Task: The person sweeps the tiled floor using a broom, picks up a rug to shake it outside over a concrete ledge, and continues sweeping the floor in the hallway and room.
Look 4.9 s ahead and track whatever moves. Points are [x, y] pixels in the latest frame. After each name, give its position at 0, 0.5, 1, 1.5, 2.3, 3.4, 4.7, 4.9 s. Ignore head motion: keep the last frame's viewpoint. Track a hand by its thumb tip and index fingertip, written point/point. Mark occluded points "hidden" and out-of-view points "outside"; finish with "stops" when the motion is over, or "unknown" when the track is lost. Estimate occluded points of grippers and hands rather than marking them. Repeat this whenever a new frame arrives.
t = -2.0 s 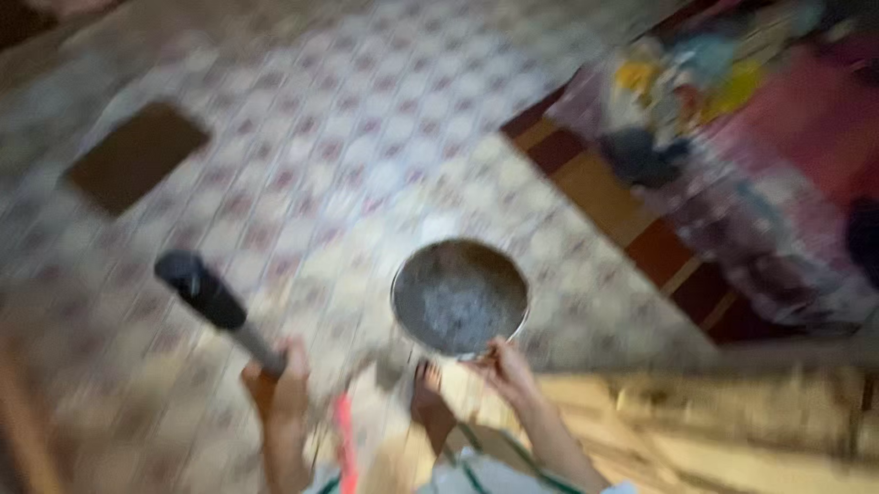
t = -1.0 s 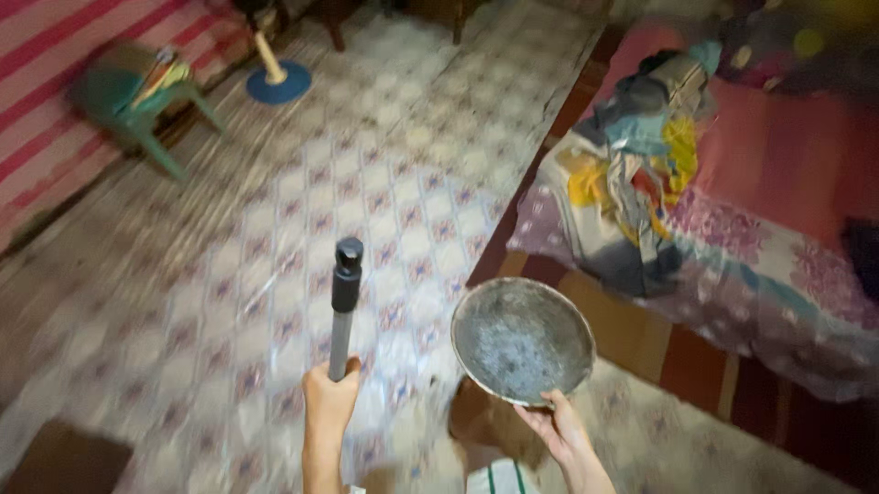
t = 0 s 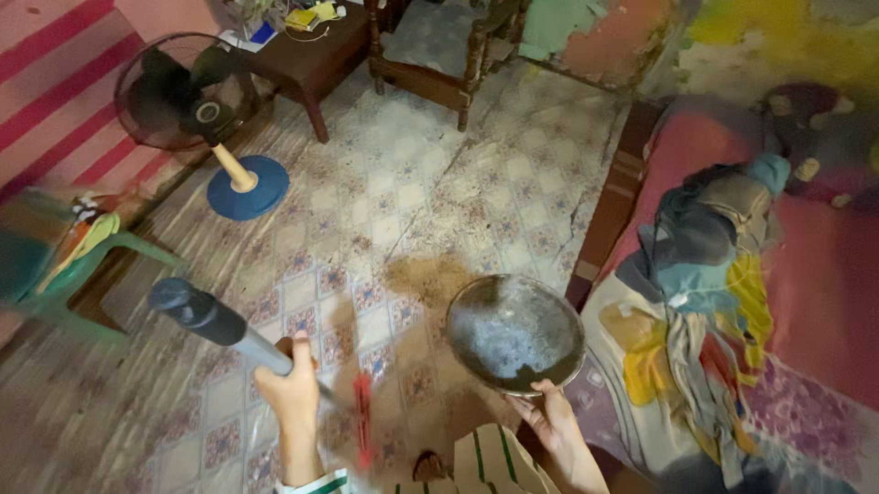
red broom with gray handle: [305, 376] [293, 192] [256, 77] [254, 27] [259, 42] [238, 6] [293, 20] [307, 18]
round metal bowl: [515, 335] [456, 170] [381, 96] [330, 57] [294, 41] [289, 32] stops
left hand: [301, 336]/[309, 356] [273, 173]/[279, 188] [242, 64]/[246, 74] [245, 21]/[251, 32] [247, 40]/[248, 50] outside outside outside
right hand: [536, 383]/[526, 378] [479, 197]/[475, 198] [398, 111]/[397, 117] [342, 60]/[345, 67] [302, 59]/[309, 61] [243, 30]/[251, 31] [301, 66]/[310, 72] [310, 56]/[318, 64]

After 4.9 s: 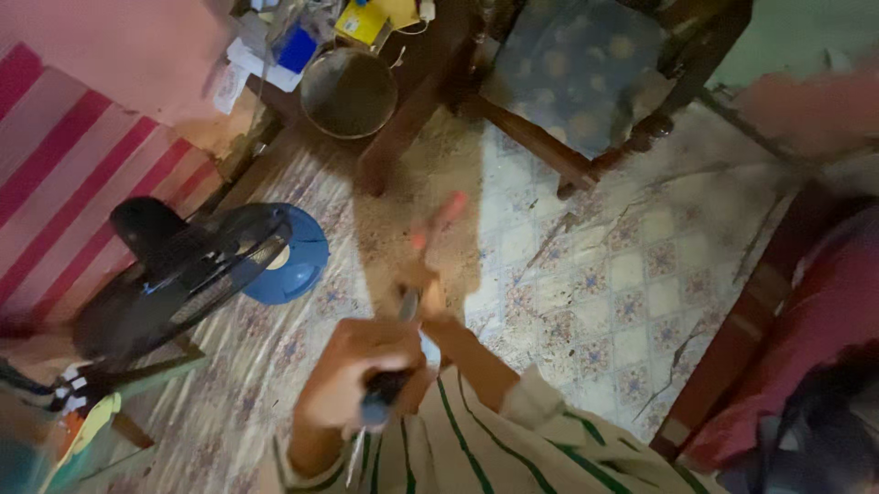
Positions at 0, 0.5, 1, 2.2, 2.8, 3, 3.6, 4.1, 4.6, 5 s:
red broom with gray handle: [411, 299] [502, 251] [538, 228] [585, 234] [527, 351] [423, 378] [310, 445] [339, 407] [492, 302] [588, 217]
left hand: [417, 365]/[401, 365] [527, 295]/[515, 292] [562, 292]/[555, 285] [611, 131]/[595, 144] [502, 317]/[490, 333] [370, 484]/outside outside [246, 486]/[244, 486] [425, 341]/[422, 287] [522, 425]/[520, 418]
right hand: [396, 281]/[408, 295] [476, 252]/[483, 261] [515, 221]/[521, 228] [503, 361]/[486, 343] [490, 351]/[534, 310] [388, 352]/[394, 333] [302, 424]/[316, 423] [338, 383]/[344, 370] [484, 294]/[488, 281] [594, 213]/[593, 214]

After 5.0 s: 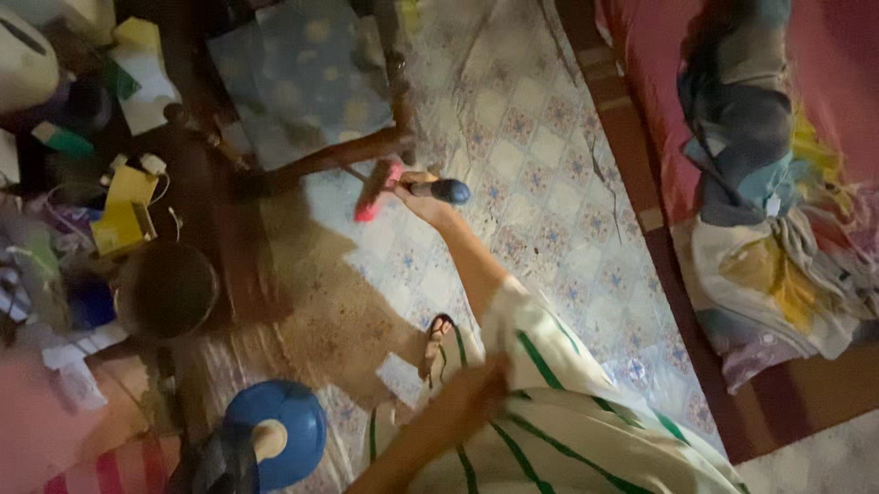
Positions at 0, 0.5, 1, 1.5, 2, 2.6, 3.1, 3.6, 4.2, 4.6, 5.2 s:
red broom with gray handle: [409, 187] [468, 250] [457, 161] [468, 130] outside [568, 78] outside [653, 49] outside [801, 186] [778, 244]
left hand: [504, 390]/[502, 384] [455, 258]/[417, 186] [479, 219]/[443, 207] [465, 103]/[447, 105] outside outside outside outside outside [827, 110]/[826, 97] [799, 177]/[807, 169]
right hand: [408, 180]/[410, 181] [456, 254]/[458, 257] [427, 184]/[436, 189] [452, 158]/[463, 165] outside/[445, 6] [535, 127]/[536, 131] outside [603, 95]/[607, 100] [702, 10]/[701, 21] [740, 189]/[741, 202] [727, 239]/[723, 242]

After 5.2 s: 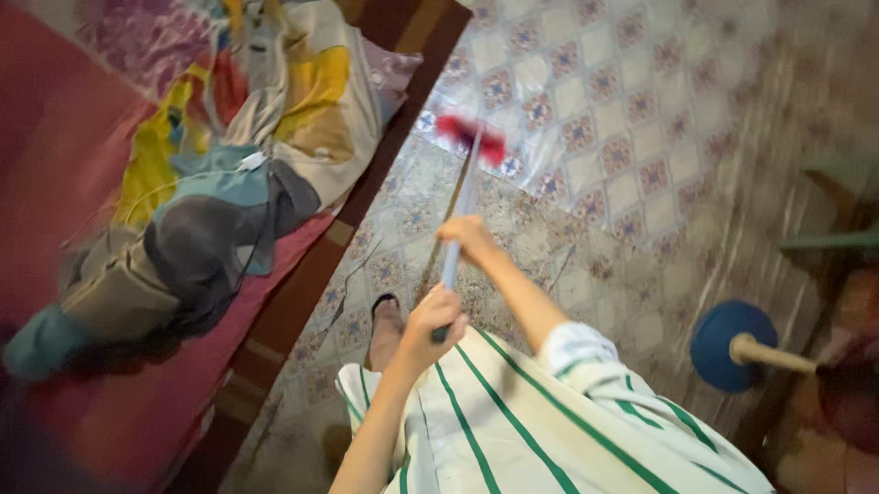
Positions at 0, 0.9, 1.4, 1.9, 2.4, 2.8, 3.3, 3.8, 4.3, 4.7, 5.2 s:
red broom with gray handle: [457, 231] [490, 312] [612, 366] [664, 336] [738, 321] [751, 201] [860, 222] outside outside outside outside
left hand: [467, 317]/[457, 319] [453, 407]/[446, 384] [615, 423]/[593, 410] [701, 450]/[697, 434] [813, 327]/[784, 306] [819, 279]/[817, 268] outside outside outside outside outside
right hand: [436, 238]/[438, 238] [468, 281]/[470, 298] [563, 334]/[565, 346] [609, 302]/[613, 317] [663, 314]/[662, 310] [675, 191]/[680, 206] [758, 234]/[761, 234] [789, 136]/[801, 146] [818, 218]/[824, 217] [844, 85]/[847, 92] [837, 111]/[845, 112]

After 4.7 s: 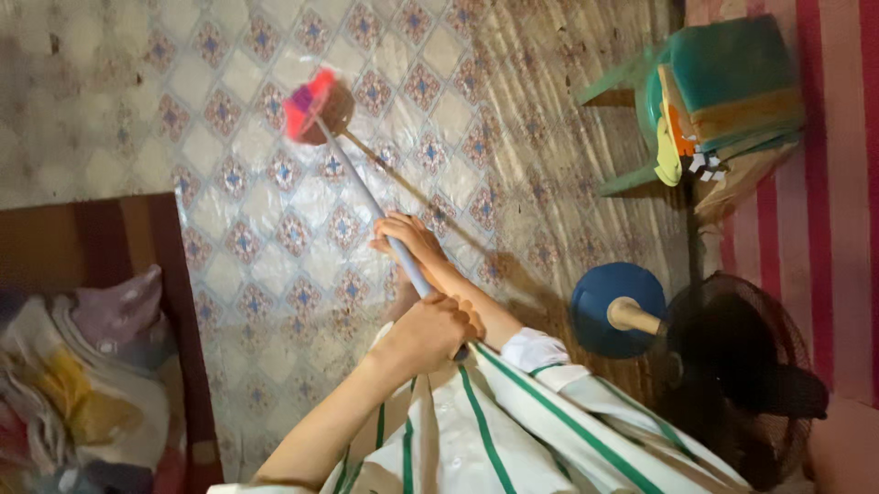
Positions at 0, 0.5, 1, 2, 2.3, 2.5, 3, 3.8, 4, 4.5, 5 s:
red broom with gray handle: [386, 228] [448, 169] [379, 36] [450, 11] outside [389, 15] [230, 72] [161, 177] [81, 300] [70, 166] outside
left hand: [462, 353]/[462, 344] [392, 170]/[373, 173] [397, 95]/[372, 83] [550, 42]/[537, 36] outside outside [298, 96]/[272, 110] [196, 224]/[179, 233] [21, 346]/outside [35, 162]/[40, 178] outside
right hand: [368, 242]/[380, 240] [435, 202]/[439, 201] [354, 89]/[370, 93] [425, 67]/[430, 59] [384, 25]/[404, 23] [370, 72]/[386, 74] [261, 125]/[267, 113] [211, 206]/[214, 199] [174, 333]/[177, 320] [143, 195]/[145, 196] [64, 353]/[69, 340]

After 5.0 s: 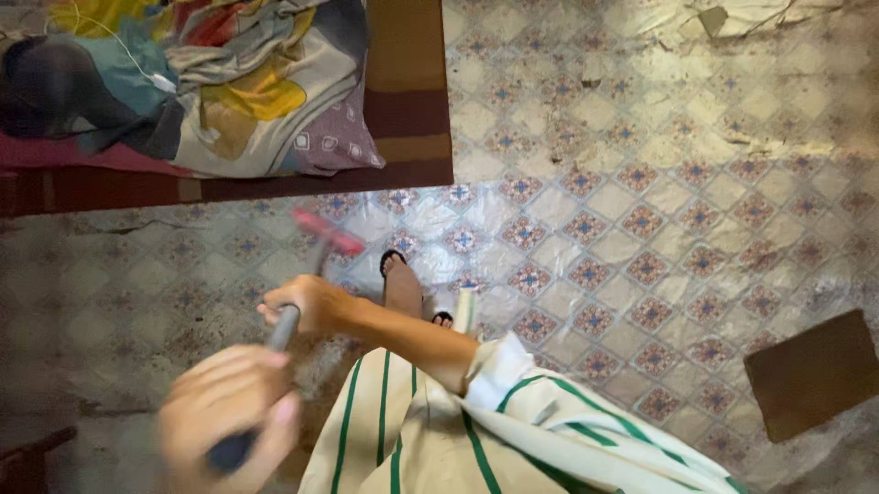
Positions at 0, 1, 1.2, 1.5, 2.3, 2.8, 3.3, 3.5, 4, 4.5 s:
red broom with gray handle: [294, 310] [368, 108] [302, 32] outside outside outside outside outside outside outside
left hand: [294, 392]/[281, 406] [318, 132]/[306, 135] [233, 33]/[205, 26] outside outside outside outside outside outside outside
right hand: [276, 317]/[290, 315] [371, 155]/[377, 146] [309, 92]/[316, 87] [397, 10]/[407, 22] outside outside outside outside outside outside

